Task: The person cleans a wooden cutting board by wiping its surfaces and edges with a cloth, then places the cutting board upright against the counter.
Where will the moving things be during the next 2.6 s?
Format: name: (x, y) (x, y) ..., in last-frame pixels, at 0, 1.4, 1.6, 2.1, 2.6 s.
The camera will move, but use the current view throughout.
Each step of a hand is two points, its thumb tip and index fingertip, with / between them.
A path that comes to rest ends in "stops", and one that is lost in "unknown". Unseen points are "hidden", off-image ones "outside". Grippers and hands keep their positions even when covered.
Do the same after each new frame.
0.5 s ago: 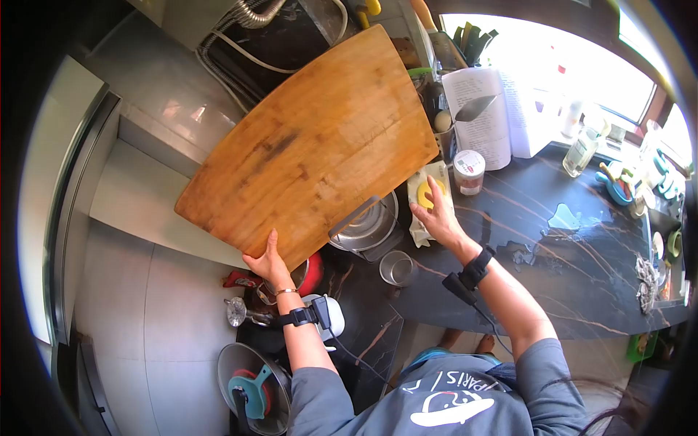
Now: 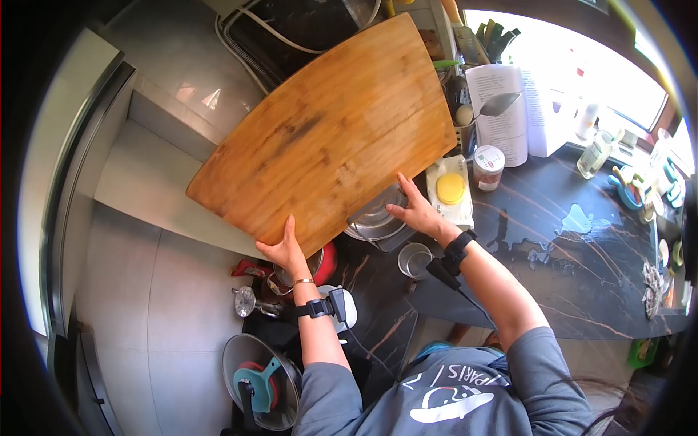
left hand: (290, 216)/(261, 225) (297, 227)/(250, 246) (301, 227)/(255, 244) (307, 227)/(261, 242) (364, 267)/(316, 269)
right hand: (386, 209)/(400, 174) (400, 223)/(413, 180) (405, 226)/(417, 185) (449, 261)/(451, 229) (529, 308)/(528, 285)

